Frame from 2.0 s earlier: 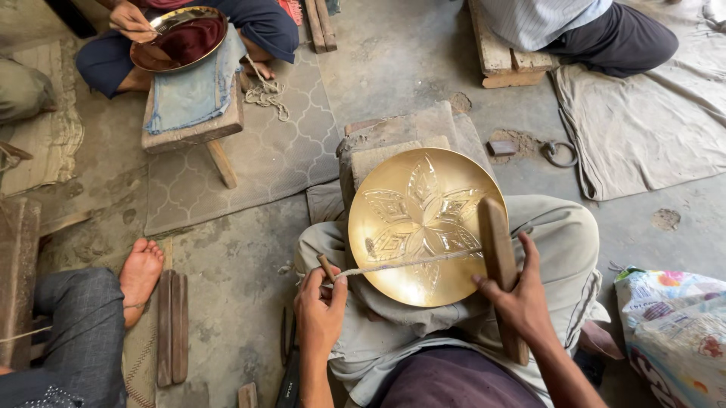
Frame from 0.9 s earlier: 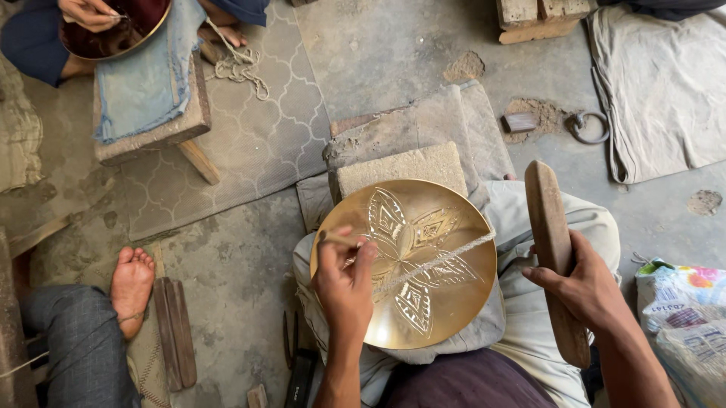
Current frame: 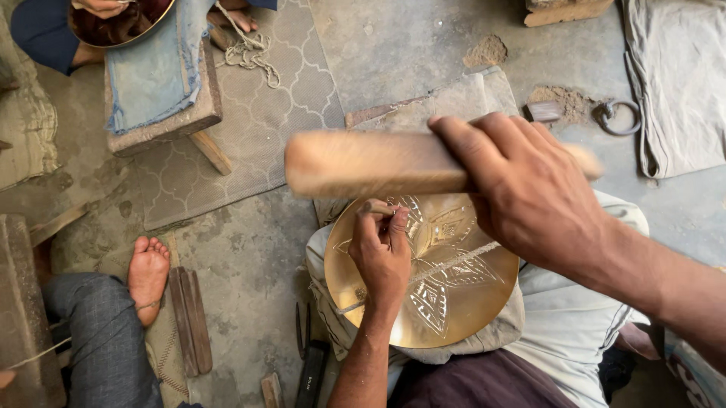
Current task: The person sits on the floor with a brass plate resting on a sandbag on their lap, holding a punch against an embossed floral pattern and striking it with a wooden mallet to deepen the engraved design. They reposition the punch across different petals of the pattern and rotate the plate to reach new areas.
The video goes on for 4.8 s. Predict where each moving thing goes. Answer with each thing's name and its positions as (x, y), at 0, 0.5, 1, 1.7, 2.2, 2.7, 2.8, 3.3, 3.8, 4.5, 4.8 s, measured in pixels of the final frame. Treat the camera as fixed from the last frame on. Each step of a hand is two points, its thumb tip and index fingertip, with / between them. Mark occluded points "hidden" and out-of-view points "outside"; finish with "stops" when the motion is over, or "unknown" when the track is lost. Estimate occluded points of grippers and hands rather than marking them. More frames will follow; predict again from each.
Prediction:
wooden bar mallet: (442, 163) (562, 229) (554, 250) (555, 176) (544, 166) (549, 173) (552, 162) (567, 149) (508, 164) (350, 208) (417, 160)
metal engraving punch: (383, 210) (435, 207) (443, 211) (410, 202) (406, 200) (397, 202) (374, 199) (412, 197) (383, 208) (372, 211) (367, 212)
left hand: (404, 209)/(392, 210) (422, 208)/(451, 197) (431, 212)/(455, 204) (420, 210)/(408, 186) (417, 211)/(402, 194) (409, 211)/(396, 200) (395, 204)/(383, 198) (414, 212)/(410, 184) (396, 209)/(383, 202) (388, 224)/(380, 236) (390, 214)/(380, 216)
right hand: (472, 174)/(440, 125) (560, 238)/(563, 192) (546, 259)/(579, 222) (545, 173)/(522, 140) (534, 161)/(513, 137) (552, 177)/(528, 141) (564, 174)/(549, 129) (584, 156)/(568, 117) (523, 161)/(483, 134) (370, 199)/(337, 164) (409, 153)/(372, 133)

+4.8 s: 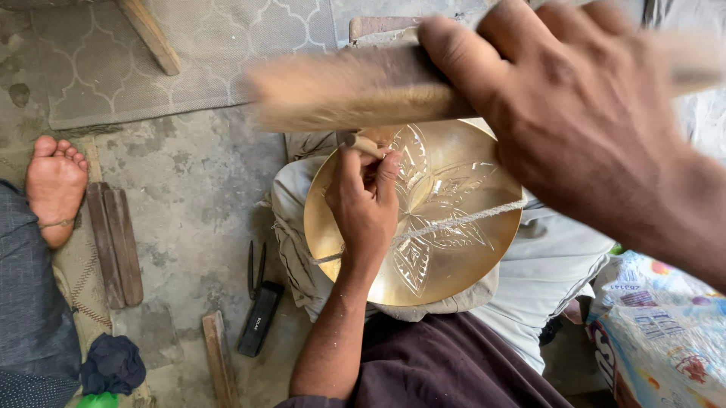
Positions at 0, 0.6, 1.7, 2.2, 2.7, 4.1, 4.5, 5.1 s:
wooden bar mallet: (482, 79) (544, 58) (582, 53) (600, 123) (601, 115) (579, 123) (601, 101) (585, 108)
metal engraving punch: (369, 147) (393, 141) (397, 128) (385, 125) (428, 127) (424, 130) (423, 124) (419, 124)
left hand: (397, 154)/(383, 155) (410, 156)/(393, 149) (415, 142)/(394, 113) (409, 135)/(390, 127) (432, 147)/(435, 109) (430, 147)/(431, 107) (427, 146)/(428, 106) (428, 144)/(420, 100)
right hand: (473, 67)/(430, 24) (548, 80)/(519, 29) (576, 74)/(577, 1) (605, 126)/(597, 74) (594, 136)/(614, 77) (586, 129)/(592, 75) (564, 137)/(587, 91) (577, 114)/(577, 68)

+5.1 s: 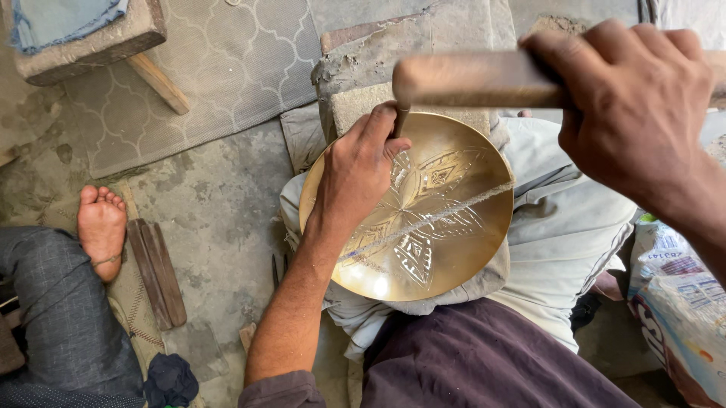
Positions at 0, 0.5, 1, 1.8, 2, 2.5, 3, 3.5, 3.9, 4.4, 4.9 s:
wooden bar mallet: (561, 79) (565, 72) (565, 58) (577, 48) (572, 45) (550, 31) (546, 28) (508, 42) (540, 21) (539, 29) (511, 27)
metal engraving punch: (399, 124) (396, 120) (393, 119) (389, 122) (386, 120) (381, 120) (384, 119) (378, 118) (377, 117) (374, 127) (371, 129)
left hand: (413, 141)/(396, 101) (411, 137)/(394, 109) (408, 136)/(393, 103) (403, 135)/(387, 105) (402, 133)/(381, 105) (399, 132)/(375, 106) (400, 132)/(377, 108) (397, 132)/(374, 113) (397, 130)/(372, 110) (393, 135)/(369, 123) (391, 138)/(369, 128)
right hand: (556, 86)/(544, 41) (554, 81)/(550, 37) (564, 78)/(563, 28) (550, 71)/outside (552, 52)/outside (547, 47)/outside (569, 38)/(561, 1) (533, 41)/(504, 22) (542, 51)/(524, 6) (529, 58)/outside (537, 51)/(527, 3)

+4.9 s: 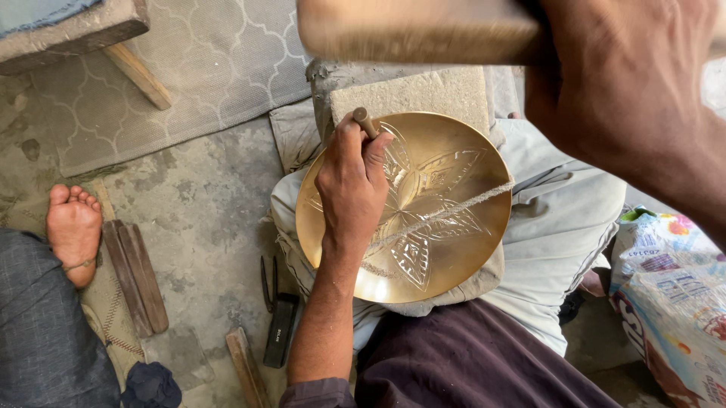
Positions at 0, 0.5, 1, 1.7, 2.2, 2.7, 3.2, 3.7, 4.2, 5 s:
engraved brass plate: (403, 207) (403, 207) (403, 207) (403, 207) (403, 207) (403, 207) (403, 207) (403, 207) (403, 207) (421, 199)
wooden bar mallet: (516, 25) (497, 48) (501, 52) (502, 26) (506, 26) (506, 22) (506, 23) (493, 12) (609, 231) (508, 292)
metal engraving punch: (369, 127) (364, 128) (368, 133) (363, 131) (363, 132) (362, 134) (361, 136) (359, 135) (288, 234) (357, 263)
thin white cord: (417, 224) (417, 224) (417, 224) (417, 224) (417, 224) (417, 224) (417, 224) (417, 224) (417, 224) (429, 263)
left hand: (389, 136)/(367, 126) (389, 136)/(365, 129) (386, 136)/(368, 135) (386, 138)/(366, 136) (386, 140)/(362, 130) (386, 141)/(362, 135) (383, 143)/(363, 137) (382, 142)/(360, 137) (318, 235)/(299, 230) (372, 273)/(357, 257)
right hand: (540, 50)/(534, 2) (516, 49)/(498, 17) (527, 45)/(485, 25) (499, 55)/(504, 18) (498, 54)/(503, 21) (494, 51)/(502, 18) (509, 27)/(479, 22) (498, 17)/outside (571, 257)/(605, 244) (476, 228)/(483, 225)

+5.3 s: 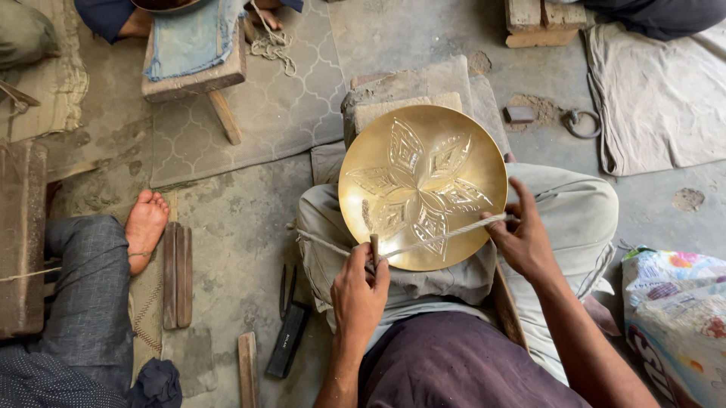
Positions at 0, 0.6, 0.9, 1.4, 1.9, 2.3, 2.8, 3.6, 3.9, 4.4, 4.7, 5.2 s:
engraved brass plate: (422, 187) (424, 194) (416, 197) (408, 204) stops
wooden bar mallet: (509, 314) (509, 314) (509, 314) (531, 342) (581, 237) (489, 99) (540, 203) (537, 194) (544, 164) (552, 146) (533, 169) (576, 142)
metal engraving punch: (374, 252) (355, 220) (341, 227) (350, 180) (394, 152) (397, 152) (448, 157) (449, 153) (439, 145) (430, 142) (430, 145) (409, 138)
thin white cord: (429, 240) (423, 202) (423, 204) (416, 207) stops
left hand: (386, 260)/(373, 247) (364, 228)/(351, 215) (354, 232)/(338, 220) (372, 188)/(359, 178) (414, 157)/(400, 149) (416, 154)/(403, 154) (439, 161)/(456, 153) (435, 157)/(447, 150) (424, 159)/(436, 138) (421, 158)/(429, 135) (420, 160)/(428, 137) (415, 153)/(411, 122)
right hand: (486, 211)/(505, 180) (500, 190)/(506, 187) (493, 203)/(501, 174) (498, 281)/(514, 252) (562, 237)/(571, 228) (499, 111)/(486, 65) (541, 205)/(557, 172) (539, 203)/(552, 166) (530, 175)/(545, 144) (523, 156)/(540, 126) (537, 176)/(540, 146) (532, 182)/(577, 145)

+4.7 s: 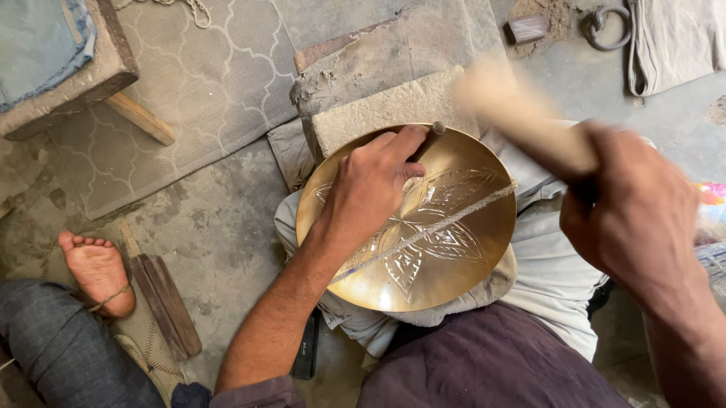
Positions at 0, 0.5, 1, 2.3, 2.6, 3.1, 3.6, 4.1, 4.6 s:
wooden bar mallet: (573, 156) (636, 122) (546, 123) (442, 81) (483, 88) (544, 101) (531, 80) (567, 122) (625, 133)
metal engraving punch: (427, 142) (397, 143) (411, 154) (367, 152) (387, 149) (377, 144) (392, 140) (404, 147) (413, 133)
left hand: (415, 164)/(423, 133) (408, 159)/(397, 120) (405, 165)/(418, 123) (393, 161)/(377, 161) (408, 158)/(384, 156) (399, 151)/(380, 144) (413, 154)/(392, 129) (418, 162)/(401, 139) (429, 155)/(414, 111)
right hand: (582, 174)/(588, 130) (579, 189)/(643, 124) (564, 118)/(578, 68) (499, 74)/(462, 43) (519, 64)/(488, 30) (577, 81)/(548, 43) (568, 79)/(551, 47) (582, 97)/(583, 61) (592, 160)/(627, 61)

